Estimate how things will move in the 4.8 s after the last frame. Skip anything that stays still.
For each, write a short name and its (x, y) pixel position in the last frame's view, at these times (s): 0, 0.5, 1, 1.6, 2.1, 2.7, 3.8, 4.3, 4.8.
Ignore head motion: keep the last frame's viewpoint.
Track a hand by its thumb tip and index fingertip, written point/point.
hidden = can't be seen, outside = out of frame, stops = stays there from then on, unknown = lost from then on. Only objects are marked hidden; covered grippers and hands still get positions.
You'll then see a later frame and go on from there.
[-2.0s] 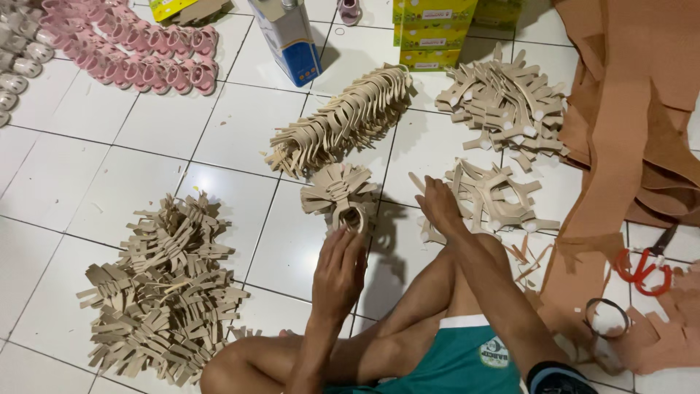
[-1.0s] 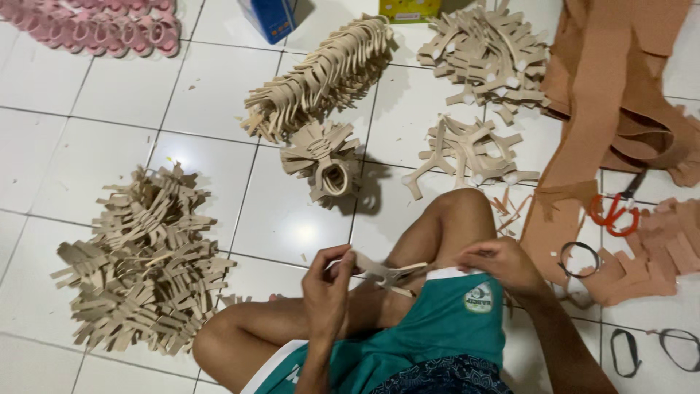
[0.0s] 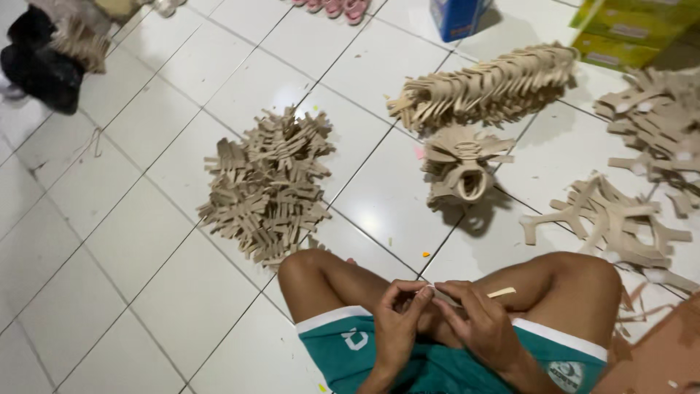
beige Y-shaped sandal strap: (465, 299) (463, 332) (461, 317) (453, 318) (468, 348) (480, 371) (437, 297) (433, 301) (429, 304)
beige woven sandal front: hidden hidden (285, 262) (293, 229) (412, 271) (400, 252) (431, 266) (424, 282) (420, 293)
left hand: (427, 291)/(426, 287) (290, 248)/(289, 241) (303, 275)/(301, 270) (296, 236)/(280, 229) (393, 283)/(394, 280) (409, 290)/(405, 271) (424, 298)/(422, 279) (426, 302)/(417, 302) (422, 301)/(420, 299)
right hand: (439, 304)/(441, 281) (446, 305)/(447, 293) (446, 304)/(447, 292) (436, 305)/(437, 294) (435, 275)/(429, 270) (445, 292)/(436, 287) (435, 307)/(433, 280) (432, 297)/(428, 275) (434, 303)/(432, 283)

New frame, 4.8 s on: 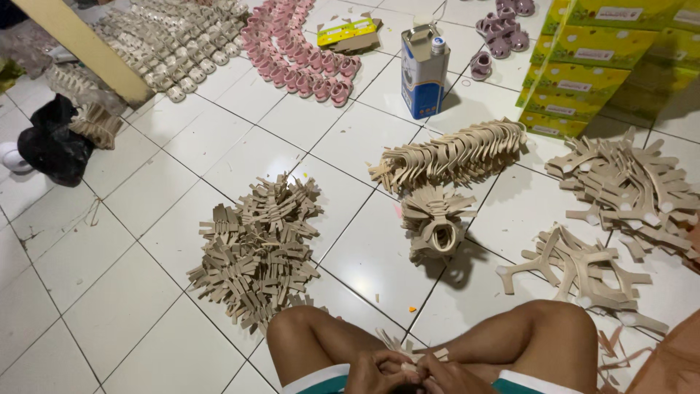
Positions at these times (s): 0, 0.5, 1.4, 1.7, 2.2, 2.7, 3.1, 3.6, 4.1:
beige Y-shaped sandal strap: (416, 362) (414, 366) (442, 390) (430, 382) (425, 345) (420, 344) (423, 356) (433, 348) (450, 239)
beige woven sandal front: (407, 351) (412, 349) (413, 308) (413, 313) (413, 306) (405, 300) (409, 312) (419, 308) (446, 209)
left hand: (410, 361)/(407, 359) (407, 355)/(410, 350) (428, 374)/(439, 346) (427, 367)/(429, 361) (421, 369)/(423, 359) (410, 343)/(418, 337) (411, 351)/(425, 344) (403, 347)/(413, 341) (401, 345)/(407, 339)
right hand: (421, 362)/(417, 340) (420, 374)/(416, 354) (441, 324)/(439, 329) (437, 325)/(433, 330) (438, 319)/(433, 316) (428, 340)/(422, 328) (433, 346)/(427, 329) (441, 339)/(439, 321) (455, 230)/(463, 216)

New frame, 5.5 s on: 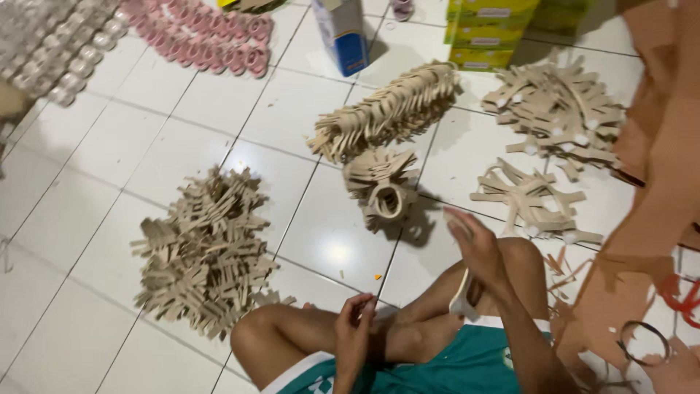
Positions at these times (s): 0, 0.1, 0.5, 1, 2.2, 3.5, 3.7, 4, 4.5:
beige Y-shaped sandal strap: (463, 295) (441, 319) (413, 346) (422, 318) (423, 351) (464, 376) (456, 375) (429, 362) (408, 320)
beige woven sandal front: hidden hidden (172, 286) (169, 281) (290, 280) (382, 315) (382, 314) (371, 292) (384, 286)
left hand: (371, 304)/(371, 297) (381, 298)/(379, 288) (370, 301)/(363, 294) (185, 276)/(162, 271) (304, 307)/(303, 291) (388, 349)/(385, 332) (387, 344)/(381, 326) (374, 321)/(375, 309) (386, 323)/(378, 301)
right hand: (449, 223)/(444, 209) (416, 281)/(407, 260) (381, 312)/(375, 298) (409, 309)/(408, 298) (396, 308)/(392, 303) (401, 350)/(400, 342) (402, 349)/(399, 341) (388, 337)/(383, 311) (409, 288)/(406, 288)

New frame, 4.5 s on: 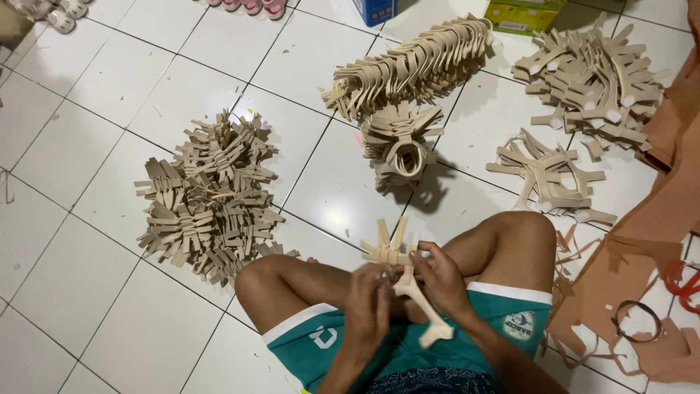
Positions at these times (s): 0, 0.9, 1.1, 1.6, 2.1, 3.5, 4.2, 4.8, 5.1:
beige Y-shaped sandal strap: (409, 287) (406, 306) (394, 276) (397, 260) (393, 276) (407, 157) stops
beige woven sandal front: (390, 252) (380, 255) (383, 251) (393, 226) (379, 242) (400, 121) stops
beige Y-shaped sandal strap: hidden hidden hidden hidden hidden hidden (544, 168) (546, 249) (500, 296)
left hand: (388, 288)/(382, 266) (400, 309)/(407, 285) (413, 322)/(414, 295) (405, 309)/(406, 291) (384, 277)/(390, 270) (385, 269)/(391, 261) (381, 280)/(385, 270) (399, 266)/(403, 260) (449, 283)/(447, 277)
right hand: (412, 257)/(408, 256) (407, 251)/(401, 254) (409, 243)/(404, 248) (429, 238)/(417, 246) (405, 269)/(399, 261) (418, 144)/(423, 133) (517, 162)/(526, 143) (513, 228)/(518, 204) (459, 299)/(465, 278)

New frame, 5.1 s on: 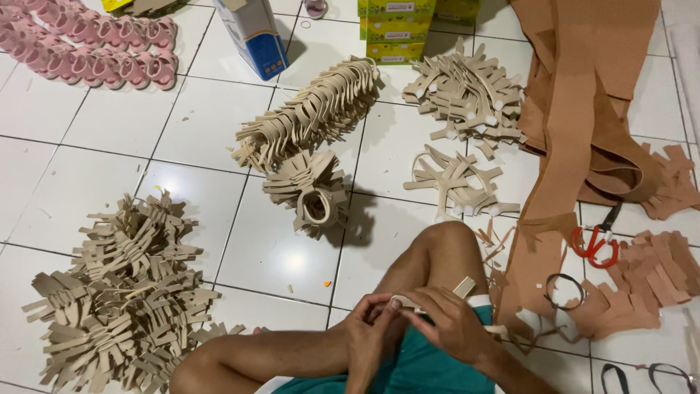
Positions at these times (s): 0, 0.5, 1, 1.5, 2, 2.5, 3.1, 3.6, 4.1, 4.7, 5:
beige Y-shaped sandal strap: (443, 301) (394, 366) (413, 327) (407, 340) (408, 375) (390, 351) (354, 348) (380, 366) (379, 350) (357, 343) (332, 317)
beige woven sandal front: (222, 333) (222, 333) (211, 335) (183, 303) (304, 286) (324, 310) (332, 328) (318, 302) (325, 297) (313, 288) (312, 284)
left hand: (397, 303)/(394, 298) (316, 324)/(309, 315) (213, 348)/(206, 334) (187, 317)/(184, 317) (323, 318)/(315, 302) (339, 338)/(334, 320) (346, 357)/(343, 339) (329, 329)/(333, 317) (323, 324)/(323, 326) (367, 349)/(366, 323) (337, 322)/(336, 315)
right hand: (408, 317)/(407, 295) (365, 316)/(360, 305) (398, 294)/(394, 289) (386, 292)/(387, 286) (359, 311)/(350, 309) (352, 338)/(350, 323) (364, 352)/(358, 347) (347, 337)/(339, 320) (352, 322)/(345, 305) (352, 281)/(346, 284) (361, 281)/(349, 282)

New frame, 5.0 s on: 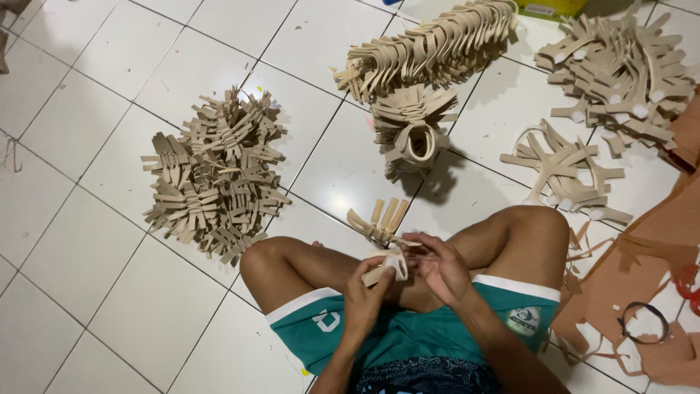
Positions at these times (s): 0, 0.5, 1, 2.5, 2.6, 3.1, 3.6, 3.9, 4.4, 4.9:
beige Y-shaped sandal strap: (392, 263) (396, 263) (406, 276) (420, 147) stops
beige woven sandal front: (380, 227) (378, 223) (392, 241) (416, 111) stops
beige Y-shaped sandal strap: hidden hidden hidden (564, 167) (563, 168) (505, 243) (435, 319) (434, 327) (436, 280) (434, 288)
left hand: (390, 270)/(390, 263) (389, 265)/(396, 261) (398, 264)/(398, 259) (355, 265)/(357, 261) (355, 264)/(357, 260) (409, 251)/(406, 237) (392, 274)/(387, 259) (390, 277)/(388, 270) (209, 187)/(207, 182) (197, 201)/(192, 201)
right hand: (424, 241)/(411, 238) (401, 260)/(402, 247) (413, 265)/(406, 249) (525, 159)/(538, 155) (532, 155)/(543, 148) (471, 240)/(462, 222) (401, 282)/(399, 266) (400, 282)/(396, 271) (426, 271)/(422, 263) (424, 277)/(419, 268)

